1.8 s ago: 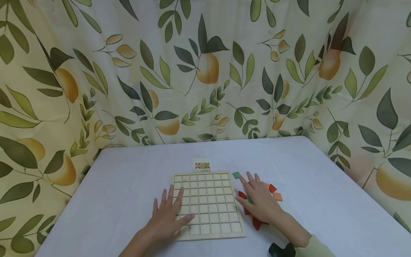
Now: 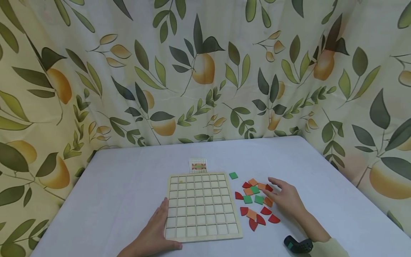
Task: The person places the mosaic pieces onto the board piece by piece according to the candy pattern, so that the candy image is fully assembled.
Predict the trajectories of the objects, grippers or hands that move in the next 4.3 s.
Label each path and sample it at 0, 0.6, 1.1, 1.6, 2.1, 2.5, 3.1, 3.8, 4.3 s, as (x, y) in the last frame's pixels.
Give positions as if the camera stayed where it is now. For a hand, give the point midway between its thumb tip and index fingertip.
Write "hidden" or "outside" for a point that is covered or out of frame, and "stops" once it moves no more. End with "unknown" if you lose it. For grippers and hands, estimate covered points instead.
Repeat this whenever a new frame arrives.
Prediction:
red quarter-circle mosaic piece: (269, 188) (269, 188) (269, 187) (268, 187) (260, 186) (251, 187) (235, 191) (229, 192) (229, 193)
right hand: (273, 185) (274, 186) (274, 186) (274, 186) (265, 185) (256, 186) (241, 189) (234, 190) (236, 188)

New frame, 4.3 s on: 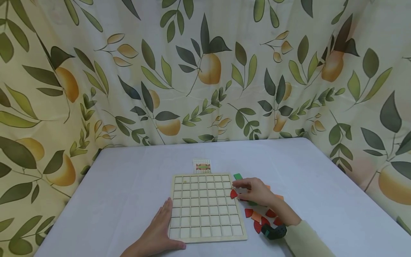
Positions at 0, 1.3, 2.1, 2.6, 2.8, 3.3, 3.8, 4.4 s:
right hand: (241, 190) (237, 189) (237, 188) (237, 189) (237, 189) (250, 189) (260, 187) (270, 184)

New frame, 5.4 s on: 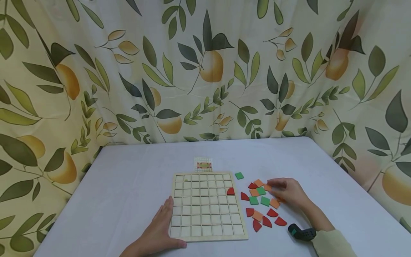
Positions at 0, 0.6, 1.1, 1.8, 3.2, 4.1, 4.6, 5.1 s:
orange square mosaic piece: (267, 187) (264, 186) (254, 187) (241, 194) (235, 199) stops
right hand: (275, 186) (272, 183) (261, 185) (248, 192) (241, 197) (239, 198) (239, 198) (246, 193)

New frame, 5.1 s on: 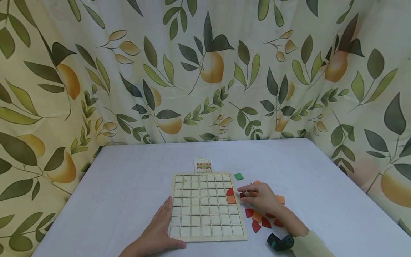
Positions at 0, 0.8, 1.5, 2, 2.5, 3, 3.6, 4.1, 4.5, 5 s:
red quarter-circle mosaic piece: (243, 196) (243, 195) (245, 198) (244, 198) (244, 199) (245, 200) (241, 203) (237, 206) stops
right hand: (245, 194) (245, 195) (249, 197) (248, 198) (250, 198) (251, 199) (247, 201) (245, 205) stops

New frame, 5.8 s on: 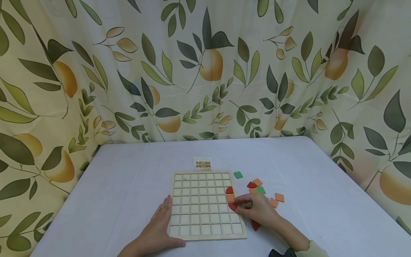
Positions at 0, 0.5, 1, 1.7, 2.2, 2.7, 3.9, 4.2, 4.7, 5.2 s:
red quarter-circle mosaic piece: (251, 185) (251, 185) (251, 185) (251, 185) (251, 185) (248, 184) (247, 183) (246, 183) (247, 182) (240, 183)
right hand: (241, 205) (241, 205) (241, 205) (251, 187) (254, 181) (252, 182) (252, 181) (252, 181) (252, 181) (245, 181)

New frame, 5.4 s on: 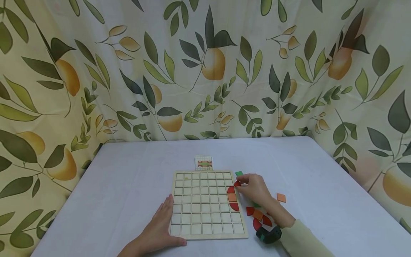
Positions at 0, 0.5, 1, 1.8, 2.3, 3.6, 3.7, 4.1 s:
red quarter-circle mosaic piece: (238, 183) (229, 185) (224, 189) stops
right hand: (243, 182) (235, 183) (229, 187) (227, 189) (227, 188) (235, 185) (238, 185) (245, 183)

